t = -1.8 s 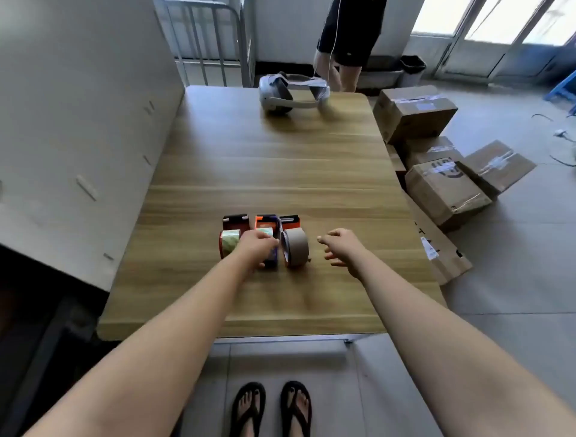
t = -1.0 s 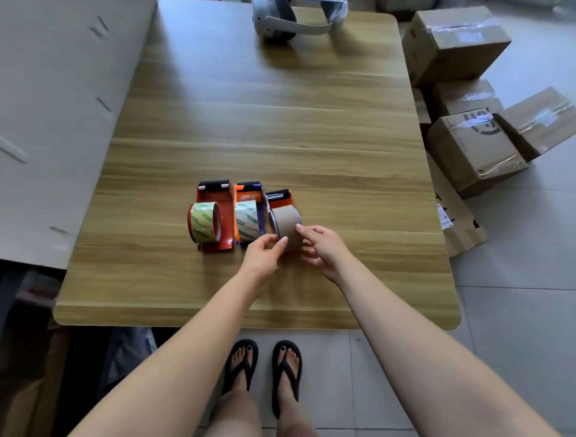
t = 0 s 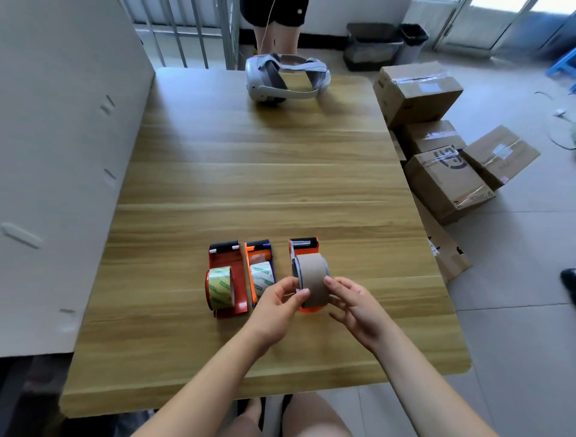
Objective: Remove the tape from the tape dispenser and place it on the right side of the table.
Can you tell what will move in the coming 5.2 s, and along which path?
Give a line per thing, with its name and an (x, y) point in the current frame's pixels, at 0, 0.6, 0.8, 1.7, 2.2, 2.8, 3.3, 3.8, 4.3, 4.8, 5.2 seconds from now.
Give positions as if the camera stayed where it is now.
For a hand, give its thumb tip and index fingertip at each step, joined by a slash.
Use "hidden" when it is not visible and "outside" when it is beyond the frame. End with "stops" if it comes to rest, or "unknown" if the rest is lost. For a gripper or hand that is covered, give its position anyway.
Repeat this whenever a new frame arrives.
brown tape roll: (312, 278) (326, 274) (333, 278) (352, 279) (349, 279) (336, 273) (335, 270) (344, 267) (350, 264) (347, 267) (354, 267)
grey and orange tape dispenser: (305, 261) (316, 253) (321, 258) (341, 269) (333, 269) (317, 283) (313, 279) (318, 277) (322, 276) (319, 281) (321, 281)
left hand: (308, 291)/(316, 285) (324, 298)/(331, 290) (330, 299)/(328, 300) (329, 282)/(333, 293) (325, 282)/(327, 292) (313, 265)/(313, 278) (312, 264)/(312, 273) (324, 266)/(319, 273) (327, 260)/(319, 268) (317, 255)/(316, 268) (322, 255)/(319, 267)
right hand: (321, 284)/(321, 288) (331, 285)/(330, 264) (339, 285)/(337, 261) (354, 282)/(341, 253) (351, 285)/(339, 253) (338, 313)/(335, 250) (338, 309)/(329, 241) (343, 280)/(334, 244) (341, 296)/(331, 237) (351, 298)/(342, 233) (348, 291)/(342, 233)

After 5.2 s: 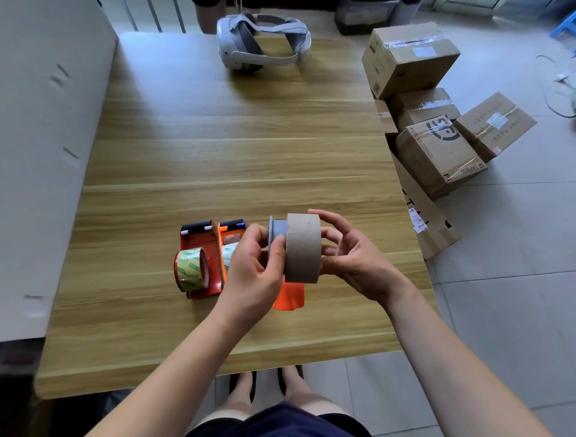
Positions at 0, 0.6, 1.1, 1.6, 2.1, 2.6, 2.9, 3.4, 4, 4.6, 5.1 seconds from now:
brown tape roll: (302, 248) (309, 252) (357, 251) (394, 256) (395, 267) (400, 272) stops
grey and orange tape dispenser: (282, 261) (283, 262) (285, 251) (286, 241) (285, 242) (282, 237) stops
white and green printed tape roll: (229, 256) (229, 256) (229, 256) (229, 256) (229, 256) (229, 256) (229, 256) (238, 261) (234, 257) (260, 250) (307, 241)
orange and blue tape dispenser: (231, 238) (231, 238) (231, 238) (231, 238) (231, 238) (231, 238) (231, 238) (234, 246) (236, 242) (233, 242) (249, 263)
left hand: (281, 235)/(280, 247) (287, 236)/(286, 248) (280, 230)/(281, 234) (286, 251)/(281, 255) (285, 263)/(280, 258) (260, 241)/(253, 230) (219, 247)/(213, 243) (230, 263)/(230, 265) (226, 265)/(229, 254) (226, 260)/(225, 249) (242, 273)/(239, 264)
right hand: (310, 271)/(305, 211) (304, 280)/(300, 223) (351, 272)/(355, 219) (377, 271)/(406, 239) (382, 281)/(408, 249) (360, 234)/(379, 222) (293, 223)/(301, 212) (246, 256)/(249, 248) (236, 274)/(246, 240) (261, 278)/(261, 231) (305, 265)/(313, 218)

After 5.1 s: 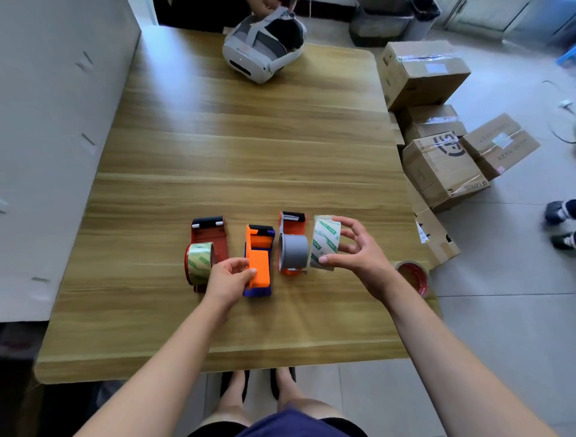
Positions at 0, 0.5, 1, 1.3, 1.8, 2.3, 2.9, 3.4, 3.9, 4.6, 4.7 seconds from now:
white and green printed tape roll: (325, 242) (405, 241) (403, 235) (401, 240) stops
yellow-green printed tape roll: (200, 263) (200, 263) (200, 263) (200, 263) (200, 263) (200, 263) (203, 262) (203, 265) (225, 245) (352, 209) (364, 206)
red tape dispenser: (208, 252) (208, 252) (208, 252) (208, 252) (208, 252) (208, 252) (206, 252) (203, 261) (189, 250) (204, 253) (203, 253)
left hand: (253, 271)/(250, 261) (253, 267)/(244, 258) (252, 257)/(249, 241) (251, 255)/(248, 240) (215, 241)/(214, 231) (176, 252)/(168, 248) (194, 264)/(197, 261) (191, 262)/(192, 261) (176, 248)/(176, 249) (189, 260)/(186, 258) (188, 258)/(185, 255)
right hand: (321, 266)/(330, 220) (387, 249)/(416, 218) (388, 242)/(414, 228) (387, 249)/(414, 228) (375, 224)/(400, 202) (260, 242)/(274, 222) (201, 289)/(212, 236) (204, 286)/(207, 241) (218, 269)/(228, 221) (339, 221)/(370, 188) (349, 217)/(381, 184)

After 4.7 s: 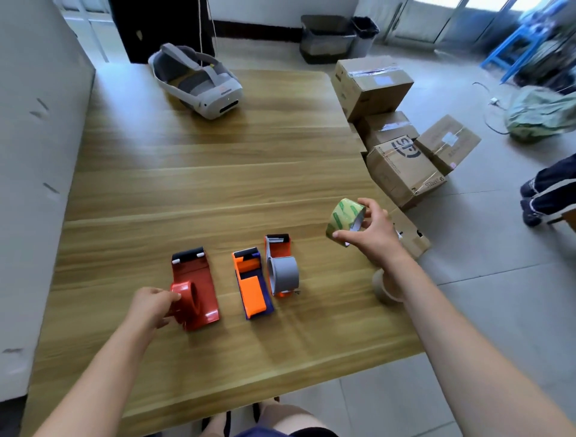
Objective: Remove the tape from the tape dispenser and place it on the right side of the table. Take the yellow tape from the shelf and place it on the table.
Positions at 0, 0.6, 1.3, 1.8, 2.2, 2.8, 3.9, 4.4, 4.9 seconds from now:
grey and orange tape dispenser: (282, 266) (282, 266) (282, 266) (283, 262) (289, 263) (289, 263) (293, 271) stops
orange and blue tape dispenser: (253, 284) (253, 284) (253, 284) (243, 274) stops
yellow-green printed tape roll: (346, 222) (367, 205) (366, 218) (372, 218) (372, 218) (372, 218) (372, 218) (372, 218) hidden
red tape dispenser: (193, 289) (196, 282) (196, 282) (196, 282) (196, 282) (182, 281) (184, 294) stops
left hand: (178, 298)/(174, 295) (183, 274)/(167, 260) (253, 283)/(236, 291) (244, 286)/(243, 285) (224, 277)/(229, 286) (212, 281)/(216, 267) (185, 247)/(192, 239) (100, 266)/(95, 256) outside
right hand: (334, 234)/(358, 199) (357, 210)/(375, 188) (352, 220)/(374, 200) (263, 272)/(287, 255) (274, 270)/(296, 256) (275, 270)/(298, 255) (271, 236)/(274, 227) (246, 261)/(249, 237) (141, 295)/(114, 244)

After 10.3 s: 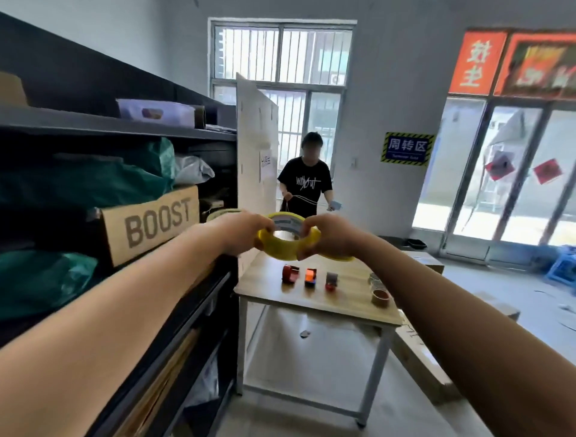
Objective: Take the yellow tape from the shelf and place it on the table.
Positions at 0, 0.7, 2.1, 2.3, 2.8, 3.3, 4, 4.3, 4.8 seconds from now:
yellow tape roll: (227, 222) (279, 207) (308, 186) (307, 187) (309, 207) (309, 236) (305, 254) stops
yellow tape roll: (288, 236) (312, 218) (327, 192) (325, 192) (325, 212) (323, 240) (319, 258) stops
yellow tape roll: (337, 250) (347, 231) (347, 199) (343, 200) (341, 224) (339, 245) (334, 264) stops
left hand: (255, 237)/(277, 232) (293, 220)/(305, 217) (315, 194)/(321, 194) (315, 196)/(319, 195) (317, 216)/(321, 215) (314, 244)/(316, 244) (307, 262)/(313, 262) (310, 266)/(313, 263) (319, 262)/(318, 262)
right hand: (298, 256)/(301, 241) (317, 231)/(321, 221) (329, 201)/(333, 195) (327, 200)/(330, 195) (328, 220)/(331, 216) (326, 250)/(328, 247) (323, 269)/(325, 267) (326, 270)/(322, 259) (329, 267)/(338, 258)

